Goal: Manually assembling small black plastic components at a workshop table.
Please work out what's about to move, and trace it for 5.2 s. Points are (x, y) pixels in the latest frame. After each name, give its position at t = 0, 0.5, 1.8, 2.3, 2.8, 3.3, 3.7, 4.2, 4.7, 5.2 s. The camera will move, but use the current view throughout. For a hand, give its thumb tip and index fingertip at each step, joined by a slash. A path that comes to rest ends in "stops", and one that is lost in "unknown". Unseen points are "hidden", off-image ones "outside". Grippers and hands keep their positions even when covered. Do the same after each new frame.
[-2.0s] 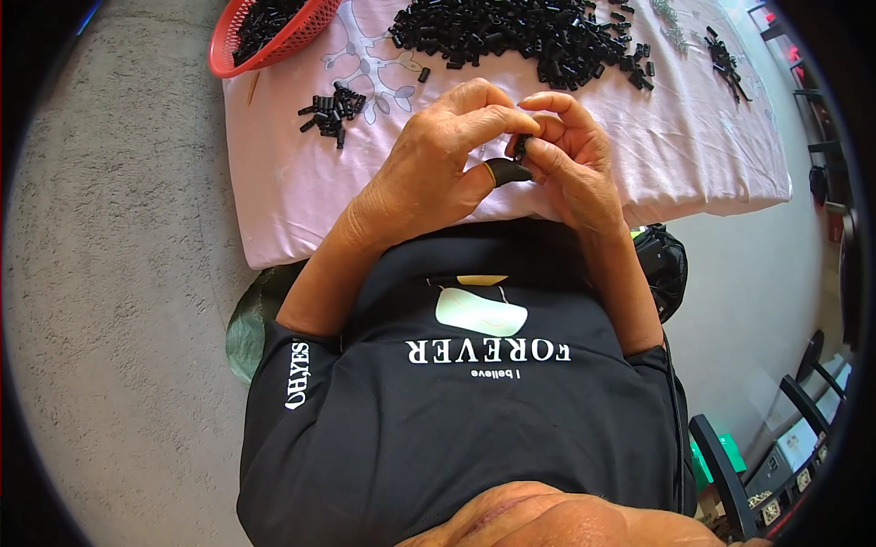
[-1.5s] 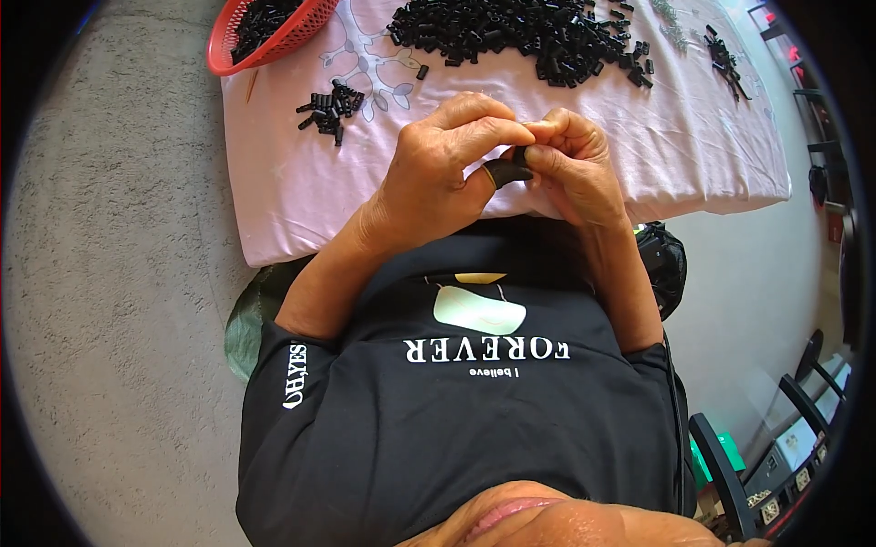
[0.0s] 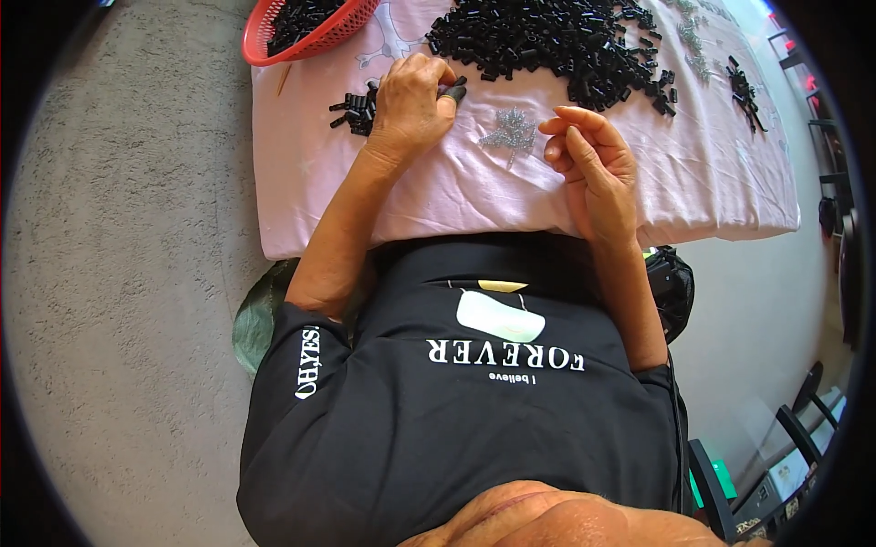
small black plastic cylinder: (460, 82) (527, 128) (548, 134) (542, 144) (553, 140) (559, 126) (556, 126) (551, 131) (550, 139) (549, 148)
small black plastic insert: hidden hidden hidden hidden hidden (486, 85) (521, 109) (542, 129) hidden hidden
left hand: (442, 89)/(446, 77) (494, 132)/(511, 118) (514, 146)/(521, 136) (499, 152)/(518, 141) (503, 122)/(511, 111) (466, 85)/(478, 75) (500, 114)/(506, 103) (516, 139)/(531, 125) (507, 149)/(532, 145) (521, 159)/(540, 142)
right hand: (575, 132)/(559, 109) (543, 142)/(543, 118) (560, 133)/(548, 122) (551, 143)/(539, 134) (565, 137)/(552, 127) (571, 130)/(563, 116) (565, 132)/(555, 117) (560, 133)/(548, 122) (556, 137)/(543, 128) (557, 139)/(542, 131)

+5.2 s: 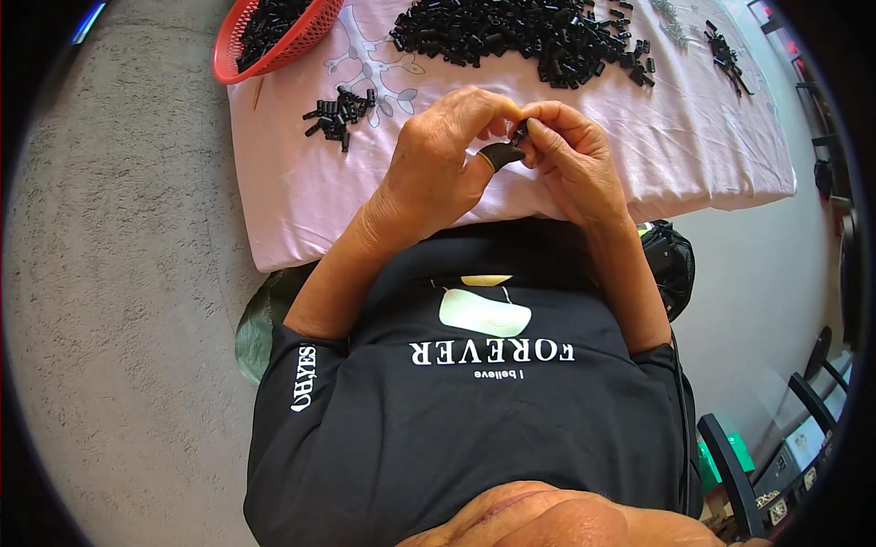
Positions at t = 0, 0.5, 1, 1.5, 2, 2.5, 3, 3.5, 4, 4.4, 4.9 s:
small black plastic cylinder: (520, 133) (521, 138) (524, 143) (408, 89) hidden hidden hidden hidden hidden hidden hidden
small black plastic cylinder: hidden hidden hidden hidden hidden hidden hidden hidden (475, 82) (505, 111) (532, 102)
left hand: (493, 148)/(509, 128) (479, 149)/(529, 116) (500, 157)/(530, 129) (398, 103)/(405, 80) (391, 88)/(401, 70) (437, 72)/(449, 61) (451, 69)/(461, 56) (459, 57)/(474, 39) (467, 89)/(469, 74) (492, 118)/(499, 104) (428, 125)/(439, 111)
right hand: (530, 122)/(514, 116) (530, 123)/(523, 106) (533, 132)/(526, 122) (548, 115)/(526, 83) (543, 114)/(523, 89) (543, 113)/(522, 89) (540, 112)/(521, 90) (541, 108)/(522, 86) (520, 109)/(512, 90) (514, 118)/(507, 100) (546, 102)/(532, 97)

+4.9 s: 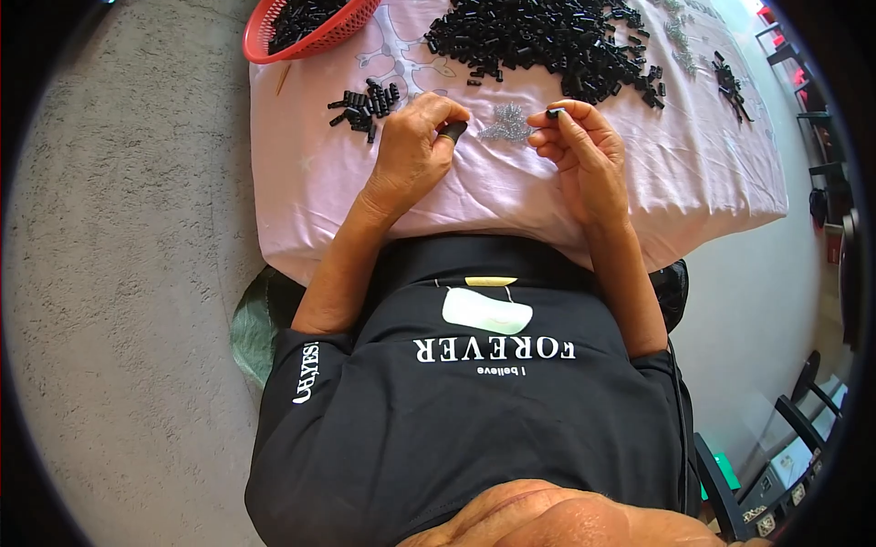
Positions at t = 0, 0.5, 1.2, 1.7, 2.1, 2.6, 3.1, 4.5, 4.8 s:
small black plastic cylinder: (553, 114) (556, 112) (530, 126) (527, 128) (532, 121) hidden hidden hidden (540, 137)
tiny tangled metal springs: hidden hidden (511, 111) (507, 118) (493, 117) (506, 129) (508, 132) (515, 131) (515, 134)
left hand: (452, 127)/(464, 114) (464, 140)/(480, 131) (495, 122)/(507, 109) (494, 129)/(504, 109) (475, 127)/(490, 113) (486, 137)/(499, 116) (496, 141)/(506, 122) (497, 137)/(506, 125) (500, 142)/(505, 133)
right hand: (566, 115)/(553, 109) (571, 114)/(559, 108) (537, 133)/(523, 113) (537, 131)/(524, 123) (537, 130)/(523, 116) (520, 136)/(510, 129) (514, 140)/(509, 134) (521, 136)/(520, 123) (520, 139)/(521, 126)

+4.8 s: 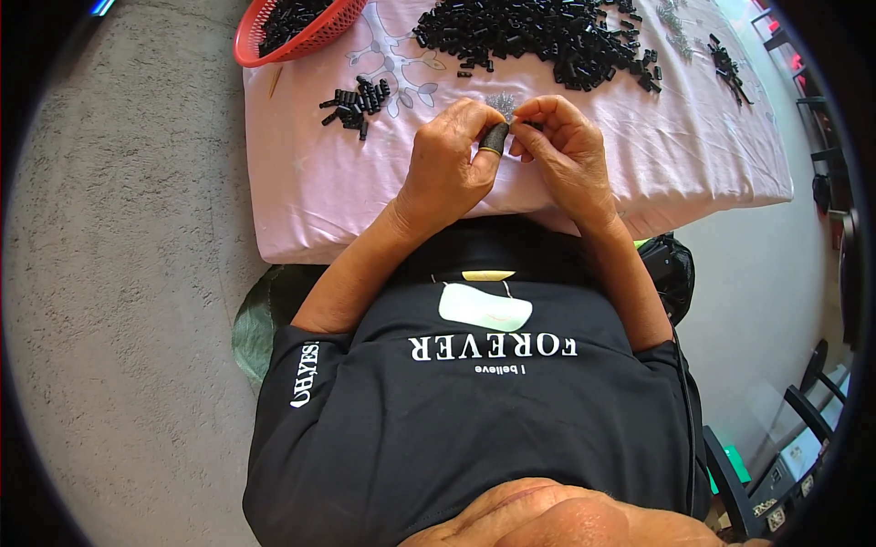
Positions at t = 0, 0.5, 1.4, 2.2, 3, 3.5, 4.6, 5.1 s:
left hand: (494, 132)/(499, 122) (461, 126)/(464, 116) (445, 121)/(463, 107) (471, 131)/(499, 115) (475, 131)/(484, 122) (441, 133)/(448, 123) (438, 125)/(464, 108) (443, 123)/(462, 104)
right hand: (515, 128)/(515, 115) (504, 138)/(507, 123) (517, 124)/(513, 115) (504, 133)/(503, 129) (501, 138)/(503, 131) (492, 147)/(492, 143) (529, 116)/(521, 104) (531, 115)/(521, 101)

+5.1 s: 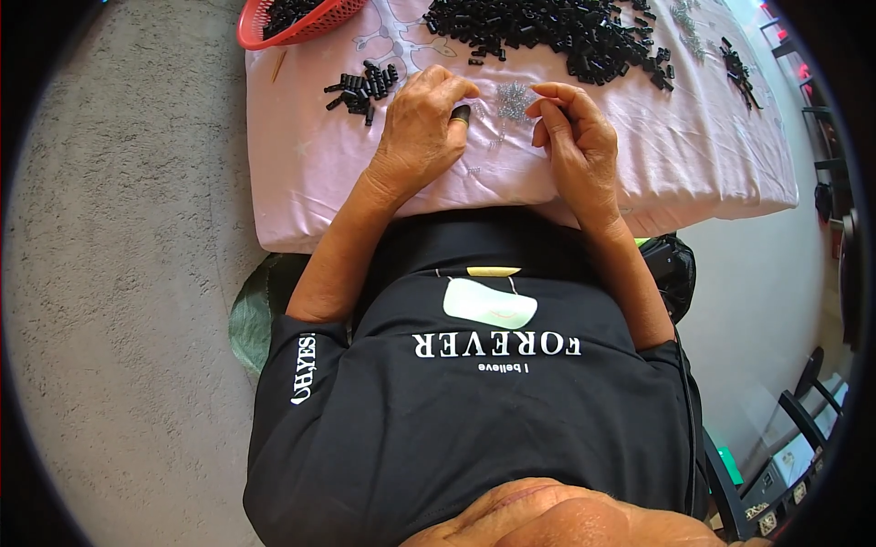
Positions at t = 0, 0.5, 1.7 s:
left hand: (452, 110)/(473, 93) (468, 110)/(482, 98) (479, 109)/(489, 99)

